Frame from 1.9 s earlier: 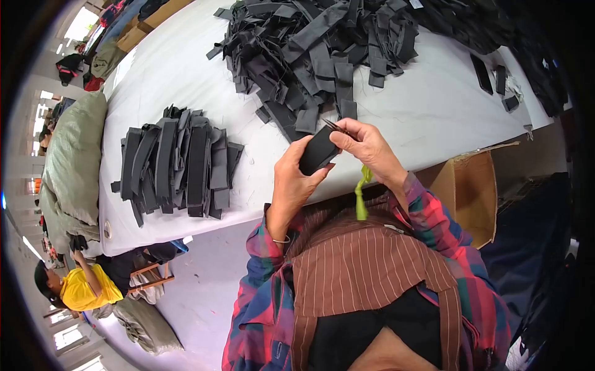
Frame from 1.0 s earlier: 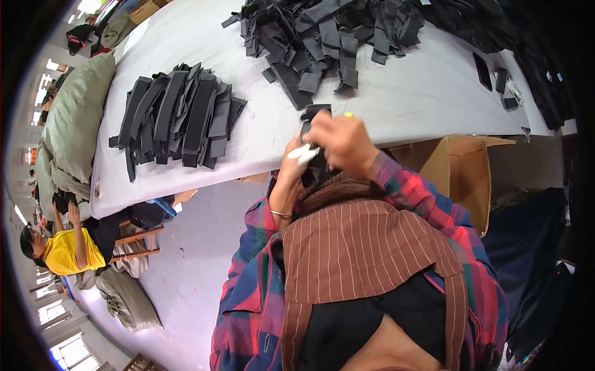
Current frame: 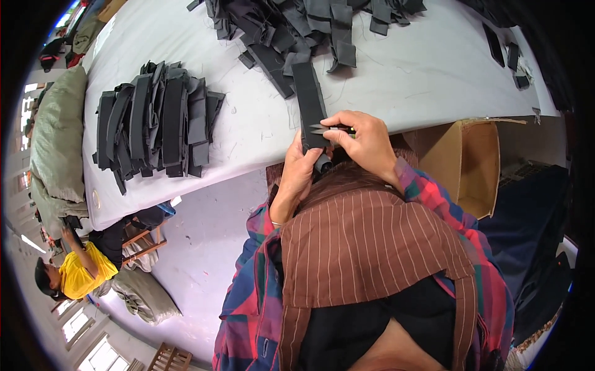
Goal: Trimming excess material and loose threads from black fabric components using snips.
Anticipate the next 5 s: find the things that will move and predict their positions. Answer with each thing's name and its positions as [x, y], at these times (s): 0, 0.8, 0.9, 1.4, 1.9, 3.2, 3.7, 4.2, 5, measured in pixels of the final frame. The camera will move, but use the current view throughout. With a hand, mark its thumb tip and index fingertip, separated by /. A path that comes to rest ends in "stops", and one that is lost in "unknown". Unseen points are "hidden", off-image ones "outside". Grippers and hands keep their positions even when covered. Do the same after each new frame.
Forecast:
black fabric strip: [311, 111] [310, 112] [310, 112] [315, 111] [316, 110] [306, 121] [308, 120] [318, 132] [305, 137]
thread snips with green ribbon: [333, 129] [340, 116] [336, 127] [344, 135] [336, 130] [344, 125] [336, 127] [347, 107] [347, 113]
left hand: [323, 143]/[323, 129] [318, 142]/[319, 128] [320, 141]/[320, 128] [326, 141]/[321, 130] [327, 143]/[314, 135] [308, 149]/[315, 152] [311, 147]/[319, 147] [326, 148]/[325, 138] [297, 141]/[296, 126]
right hand: [330, 134]/[329, 123] [334, 122]/[334, 113] [336, 132]/[335, 121] [347, 140]/[348, 130] [341, 134]/[339, 122] [343, 128]/[341, 116] [335, 131]/[333, 120] [325, 113]/[330, 109] [342, 121]/[337, 107]

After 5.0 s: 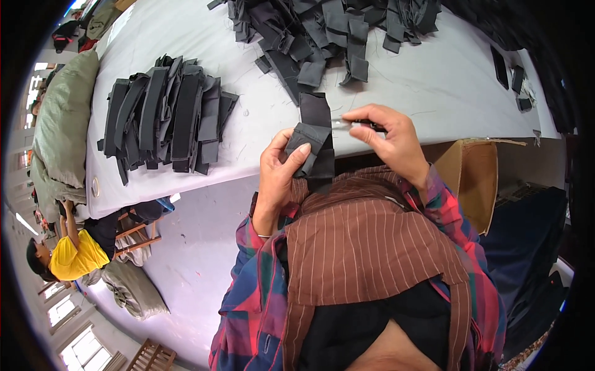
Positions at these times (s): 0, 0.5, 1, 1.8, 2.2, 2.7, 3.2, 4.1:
black fabric strip: [315, 144] [320, 150] [317, 145] [320, 137] [320, 131] [313, 114] [315, 123] [316, 127]
thread snips with green ribbon: [358, 124] [347, 142] [340, 133] [337, 134] [338, 136] [339, 126] [335, 142] [342, 140]
left hand: [308, 147]/[308, 132] [312, 145]/[313, 132] [316, 151]/[314, 141] [317, 156]/[313, 142] [313, 154]/[312, 141] [294, 148]/[296, 139] [311, 157]/[308, 154] [306, 161]/[308, 157]
right hand: [352, 131]/[349, 118] [344, 146]/[348, 137] [340, 139]/[341, 129] [336, 137]/[339, 130] [337, 139]/[342, 133] [334, 132]/[332, 114] [336, 146]/[333, 135] [344, 143]/[346, 138]

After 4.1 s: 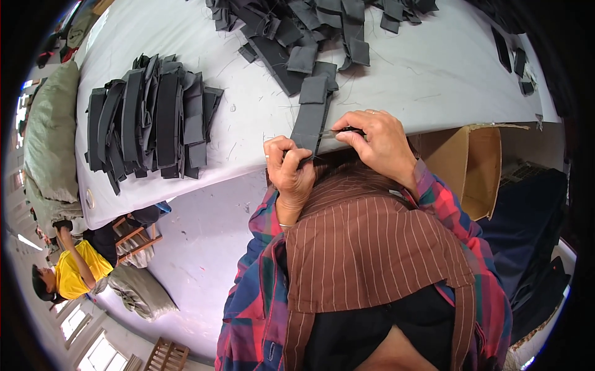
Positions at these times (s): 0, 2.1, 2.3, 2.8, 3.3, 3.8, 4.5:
black fabric strip: [311, 118] [312, 118] [312, 118] [312, 117] [316, 120] [310, 123] [288, 120]
thread snips with green ribbon: [340, 132] [331, 132] [325, 136] [327, 139] [321, 136] [338, 121] [339, 117]
left hand: [302, 155]/[304, 152] [302, 158]/[304, 157] [302, 158]/[303, 155] [303, 158]/[300, 156] [304, 159]/[301, 160] [301, 163]/[299, 163] [278, 158]/[272, 169]
right hand: [342, 136]/[344, 130] [331, 139]/[331, 129] [326, 143]/[323, 130] [328, 144]/[314, 125] [331, 148]/[306, 138] [331, 125]/[328, 113] [325, 127]/[324, 118]

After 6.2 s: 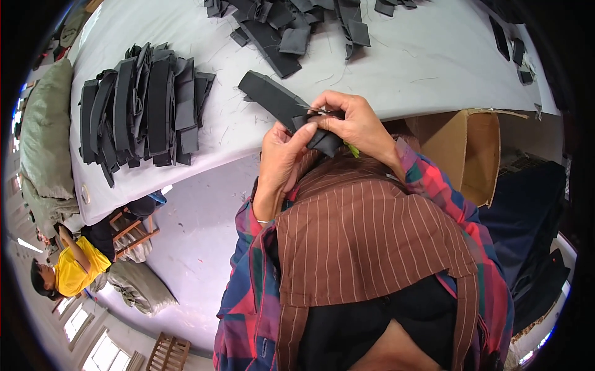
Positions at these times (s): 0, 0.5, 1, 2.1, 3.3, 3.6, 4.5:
black fabric strip: [290, 111] [287, 107] [288, 110] [323, 119] [316, 111] [311, 111] [291, 102]
thread snips with green ribbon: [325, 113] [326, 133] [340, 130] [356, 69] [323, 52] [359, 85] [342, 151]
left hand: [307, 123]/[308, 116] [294, 120]/[301, 116] [297, 126]/[306, 121] [299, 103]/[297, 79] [320, 125]/[328, 104] [301, 125]/[294, 102] [285, 101]/[290, 99]
right hand: [314, 122]/[312, 115] [331, 139]/[329, 128] [339, 136]/[338, 124] [338, 83]/[343, 88] [300, 62]/[300, 61] [336, 92]/[334, 98] [359, 142]/[321, 125]

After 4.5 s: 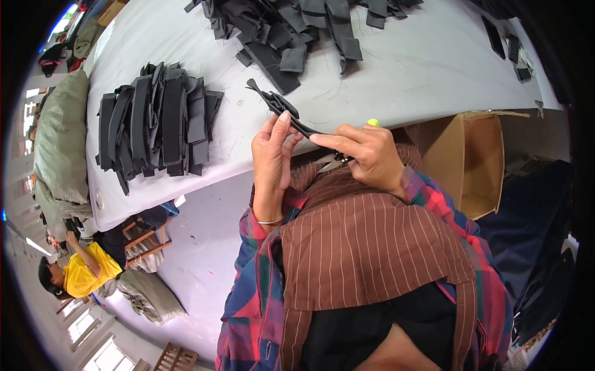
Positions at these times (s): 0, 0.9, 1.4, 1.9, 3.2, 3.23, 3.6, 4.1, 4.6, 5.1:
black fabric strip: [290, 116] [282, 127] [273, 123] [276, 126] [274, 122] [274, 122] [280, 121] [289, 123] [301, 127] [310, 131]
thread snips with green ribbon: [338, 160] [330, 141] [340, 126] [332, 130] [313, 123] [312, 123] [311, 123] [329, 110] [326, 103] [317, 105]
left hand: [284, 115]/[290, 114] [274, 127]/[284, 122] [281, 131]/[265, 110] [290, 139]/[277, 116] [295, 142]/[277, 115] [295, 142]/[278, 115] [301, 140]/[284, 114] [286, 131]/[288, 106] [298, 129]/[293, 111] [309, 132]/[283, 98]
right hand: [355, 151]/[317, 136] [349, 144]/[328, 130] [340, 130]/[336, 119] [336, 131]/[335, 125] [318, 128]/[315, 117] [317, 128]/[314, 117] [315, 126]/[314, 120] [333, 116]/[326, 100] [327, 106]/[323, 94] [317, 107]/[316, 100]

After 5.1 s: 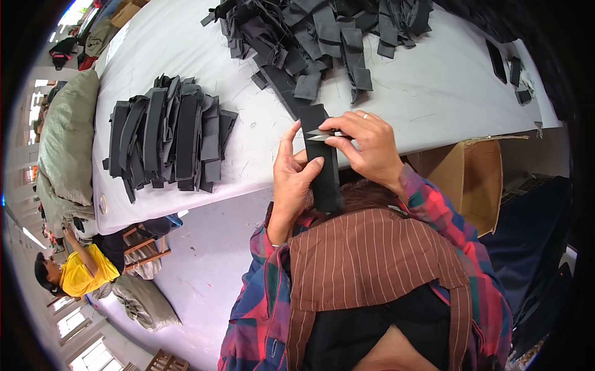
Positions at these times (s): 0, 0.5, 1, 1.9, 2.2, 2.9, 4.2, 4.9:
black fabric strip: [322, 158] [324, 167] [325, 167] [322, 178] [321, 186] [323, 190] [318, 158] [317, 160]
thread snips with green ribbon: [330, 134] [333, 137] [330, 128] [346, 127] [346, 128] [349, 138] [334, 175] [341, 164]
left hand: [321, 160]/[297, 124] [322, 165]/[302, 125] [325, 168]/[311, 134] [317, 181]/[314, 139] [318, 190]/[321, 145] [318, 192]/[327, 151] [316, 150]/[311, 134] [311, 152]/[299, 133]
right hand: [331, 137]/[330, 130] [334, 138]/[334, 132] [331, 133]/[331, 123] [349, 131]/[348, 120] [345, 133]/[346, 125] [353, 141]/[351, 130] [333, 176]/[333, 165] [342, 170]/[343, 161]

